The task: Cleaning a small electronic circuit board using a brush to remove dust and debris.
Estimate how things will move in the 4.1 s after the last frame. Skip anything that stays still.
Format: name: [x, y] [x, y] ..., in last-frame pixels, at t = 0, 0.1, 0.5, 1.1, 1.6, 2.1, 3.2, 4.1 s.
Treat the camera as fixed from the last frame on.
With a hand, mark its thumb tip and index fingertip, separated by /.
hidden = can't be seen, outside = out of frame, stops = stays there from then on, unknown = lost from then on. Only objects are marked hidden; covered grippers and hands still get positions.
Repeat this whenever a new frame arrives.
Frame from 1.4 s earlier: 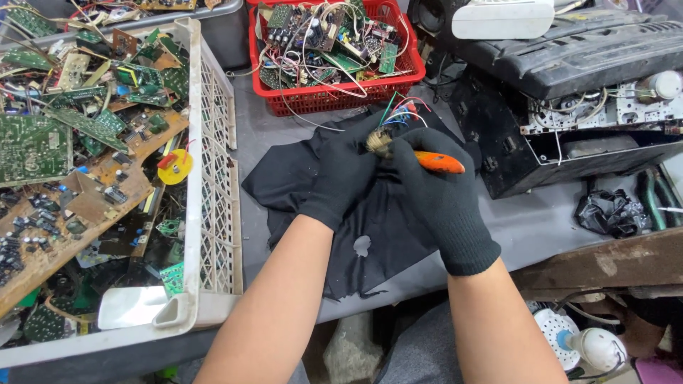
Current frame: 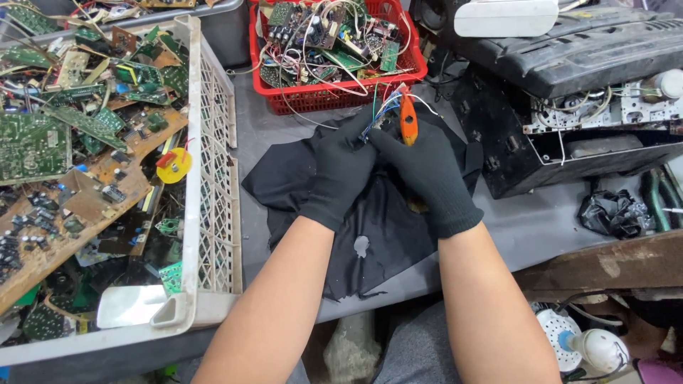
orange-handled paintbrush: [410, 143] [410, 143] [412, 141] [416, 143] [418, 143] [432, 135] [421, 144] [416, 152]
small blue circuit board with wires: [380, 122] [380, 121] [384, 124] [390, 123] [389, 122] [392, 111] [391, 117] [386, 111]
left hand: [387, 134]/[380, 114] [376, 128]/[378, 111] [384, 131]/[387, 111] [388, 127]/[386, 105] [379, 122]/[379, 107] [375, 117]/[377, 101] [398, 129]/[384, 100] [390, 145]/[376, 111]
right hand: [372, 134]/[392, 147] [372, 132]/[390, 144] [380, 136]/[393, 143] [383, 132]/[396, 134] [382, 136]/[395, 133] [406, 113]/[414, 117] [395, 125]/[403, 123] [382, 128]/[393, 128]

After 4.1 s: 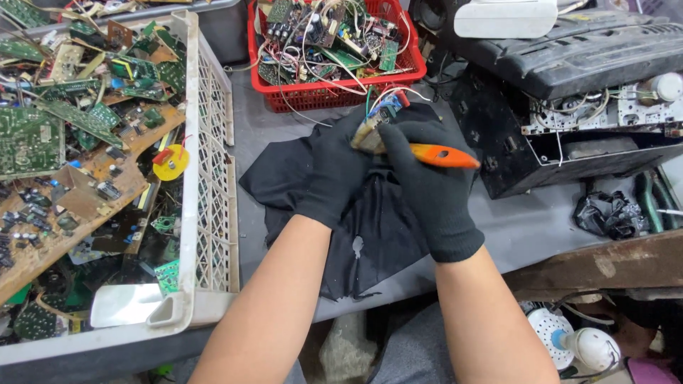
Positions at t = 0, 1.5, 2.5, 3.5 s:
orange-handled paintbrush: [416, 151] [467, 131] [490, 129] [421, 126]
small blue circuit board with wires: [384, 111] [381, 114] [377, 107] [399, 69]
left hand: [389, 144]/[375, 110] [386, 130]/[376, 108] [385, 122]/[369, 101] [339, 102]/[333, 80]
right hand: [382, 127]/[394, 128] [449, 103]/[453, 116] [503, 97]/[488, 99] [420, 84]/[413, 102]

